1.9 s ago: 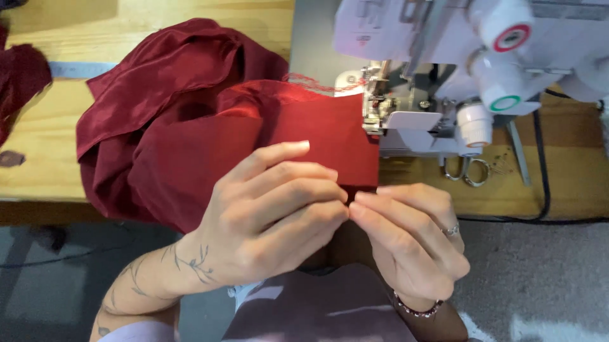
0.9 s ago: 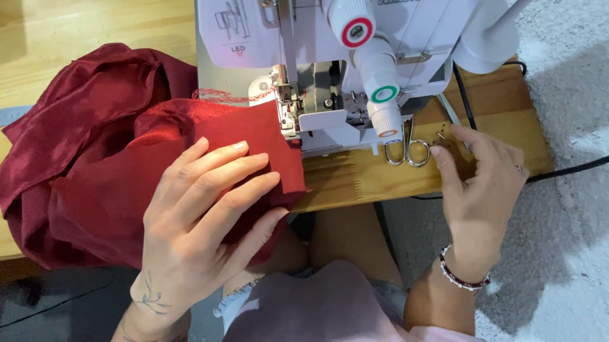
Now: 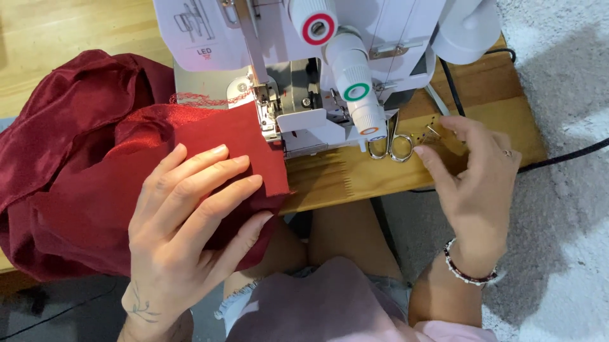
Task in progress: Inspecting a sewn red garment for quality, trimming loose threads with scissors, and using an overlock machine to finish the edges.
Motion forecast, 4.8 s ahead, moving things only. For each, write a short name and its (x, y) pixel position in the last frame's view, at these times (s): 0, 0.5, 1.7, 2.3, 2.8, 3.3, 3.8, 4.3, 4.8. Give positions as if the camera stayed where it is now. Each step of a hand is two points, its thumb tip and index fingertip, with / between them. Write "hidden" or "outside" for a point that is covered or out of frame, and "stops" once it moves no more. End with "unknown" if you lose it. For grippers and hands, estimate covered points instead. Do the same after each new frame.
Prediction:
red satin garment: (128, 161) (135, 159) (136, 160) (129, 167) (126, 179) (134, 202) (141, 188) stops
left hand: (263, 205)/(255, 182) (264, 204)/(256, 182) (266, 205)/(256, 182) (259, 216)/(254, 186) (218, 232)/(224, 201) (231, 247)/(242, 194) (249, 238)/(246, 193) (254, 280)/(247, 222) (250, 289)/(240, 230)
right hand: (418, 148)/(441, 124) (435, 133)/(433, 127) (446, 146)/(454, 131) (437, 142)/(444, 150) (277, 249)/(276, 204) (295, 332)/(336, 321) (286, 332)/(290, 318) (291, 317)/(282, 296) (293, 314)/(289, 286)

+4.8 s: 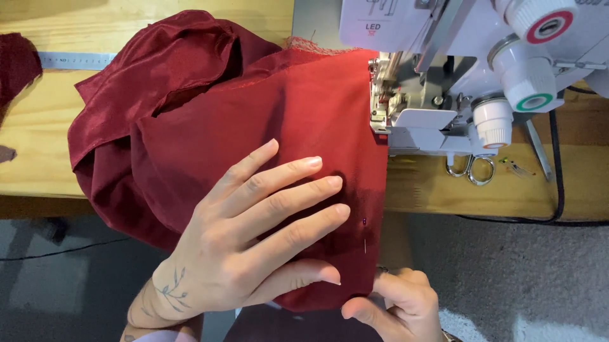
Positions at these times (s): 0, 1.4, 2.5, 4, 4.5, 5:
purple-headed sewing pin: (364, 236) (364, 236) (375, 180) (324, 158) (324, 159) (333, 171)
left hand: (341, 274)/(342, 213) (357, 230)/(359, 196) (356, 108)/(360, 141) (291, 107)/(300, 139) (294, 111)/(300, 139) (294, 111)/(311, 143)
right hand: (346, 308)/(339, 279) (348, 290)/(356, 278) (352, 296)/(361, 285) (351, 288)/(364, 282) (357, 277)/(363, 265) (363, 260)/(364, 251)

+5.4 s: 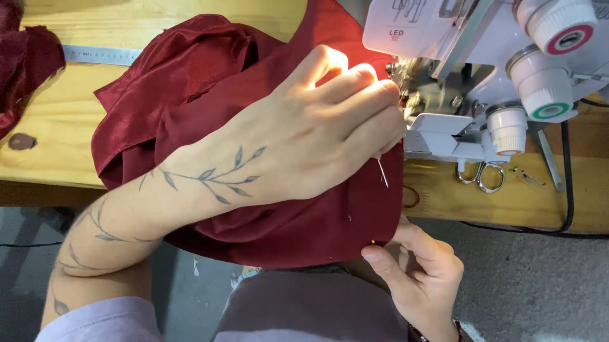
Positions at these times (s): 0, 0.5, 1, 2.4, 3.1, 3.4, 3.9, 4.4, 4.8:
red satin garment: (252, 138) (258, 134) (258, 132) (265, 155) (249, 113) (266, 112) (264, 140) (270, 135) (268, 136)
purple-headed sewing pin: (383, 172) (386, 165) (394, 158) (391, 138) (398, 181) (403, 184) (520, 174) (519, 172) hidden
blue-violet-headed sewing pin: (382, 177) (379, 171) (377, 167) (374, 164) (386, 174) (391, 179) (517, 175) (517, 173) hidden
left hand: (379, 110)/(385, 120) (377, 98)/(368, 128) (375, 108)/(354, 135) (365, 125)/(362, 123) (370, 141)/(353, 164) (395, 187)/(376, 183) (310, 20)/outside (322, 13)/outside (313, 15)/outside
right hand: (368, 250)/(374, 232) (367, 251)/(371, 233) (368, 252)/(370, 237) (374, 249)/(377, 239) (381, 218)/(414, 219) (425, 200)/(405, 193) (535, 179)/(531, 175) (531, 175)/(530, 170) (520, 172)/(556, 164)

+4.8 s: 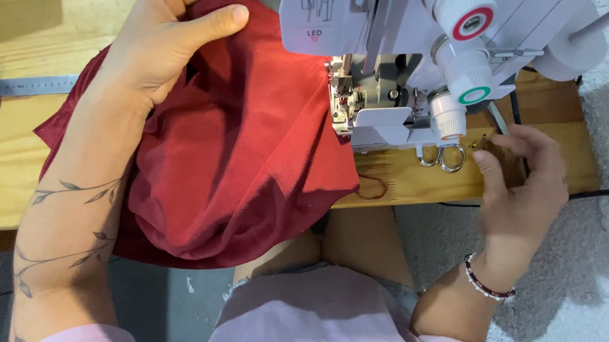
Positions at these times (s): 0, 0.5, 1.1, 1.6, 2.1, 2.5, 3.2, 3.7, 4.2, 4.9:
red satin garment: (224, 147) (223, 145) (195, 157) (160, 137) (152, 137) (148, 134) (199, 164) (218, 167) (233, 166) (220, 204)
left hand: (246, 18)/outside (238, 10)/outside (235, 75)/(243, 76) (255, 178)/(254, 187) (251, 186)/(261, 193) (248, 178)/(254, 197) (205, 97)/(224, 118) (250, 127)/(242, 21) (226, 34)/(229, 24) (320, 217)/(319, 72)
right hand: (479, 147)/(510, 135) (472, 152)/(521, 143) (475, 141)/(497, 136) (482, 149)/(487, 147) (445, 178)/(464, 179) (403, 184)/(419, 191) (334, 242)/(340, 222) (329, 269)/(364, 280) (326, 296)/(368, 306) (345, 319)/(386, 321)

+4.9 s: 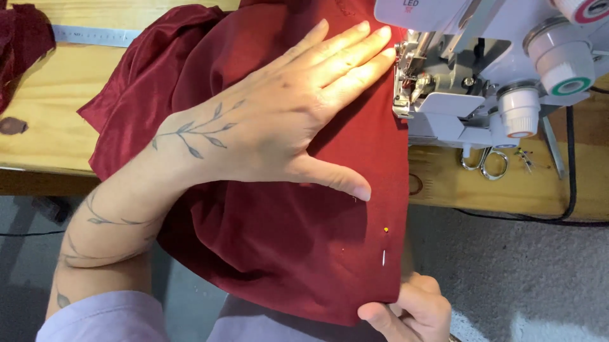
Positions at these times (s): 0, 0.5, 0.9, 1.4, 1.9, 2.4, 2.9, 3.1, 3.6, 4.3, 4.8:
red satin garment: (262, 176) (265, 174) (268, 167) (268, 154) (267, 134) (249, 100) (245, 86) (242, 83) (246, 81) (306, 73) (284, 82)
yellow-headed sewing pin: (384, 243) (384, 243) (384, 243) (384, 243) (384, 243) (384, 243) (389, 163) (388, 164) (398, 136) (538, 166) (531, 156)
left hand: (368, 201)/(390, 55) (369, 202)/(389, 55) (366, 174)/(385, 34) (371, 142)/(373, 40) (367, 112)/outside (374, 117)/(378, 80) (384, 121)/(378, 126) (384, 131)/(377, 133) (391, 122)/(384, 125) (420, 184)/(433, 132) (359, 163)/(371, 140)
right hand: (365, 308)/(404, 319) (368, 301)/(411, 317) (359, 307)/(405, 310) (348, 304)/(363, 290) (347, 294)/(361, 287) (364, 269)/(360, 241) (384, 174)/(395, 181) (385, 174)/(395, 183) (401, 152)/(407, 164) (542, 174)/(528, 173) (542, 159)/(541, 151)

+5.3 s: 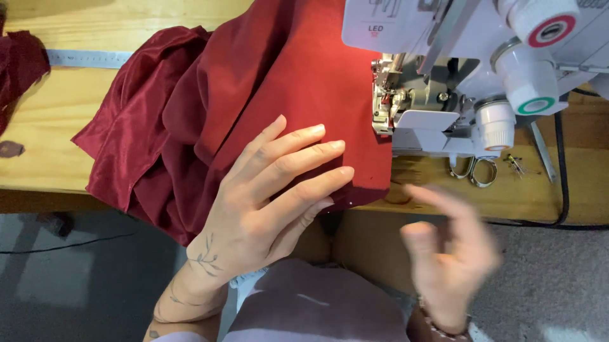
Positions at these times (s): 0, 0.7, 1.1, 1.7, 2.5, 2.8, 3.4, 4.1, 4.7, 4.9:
red satin garment: (238, 119) (235, 122) (239, 119) (237, 118) (239, 124) (234, 112) (234, 106) (272, 113) (265, 120) (254, 121)
white-headed sewing pin: (350, 204) (350, 204) (350, 204) (350, 204) (350, 204) (350, 204) (389, 169) (431, 205) (520, 169) hidden
left hand: (328, 193)/(348, 173) (324, 190)/(345, 168) (334, 212)/(348, 181) (341, 215)/(352, 188) (347, 205)/(362, 181) (361, 161)/(372, 148) (380, 154)/(384, 147) (423, 223)/(422, 197) (362, 185)/(369, 180) (349, 188)/(358, 182)
right hand: (422, 218)/(424, 192) (338, 271)/(339, 260) (341, 270)/(341, 252) (344, 269)/(344, 253) (353, 263)/(352, 254) (381, 248)/(373, 223) (397, 178)/(397, 182) (468, 204)/(453, 203) (542, 170)/(538, 161) (435, 204)/(436, 186)

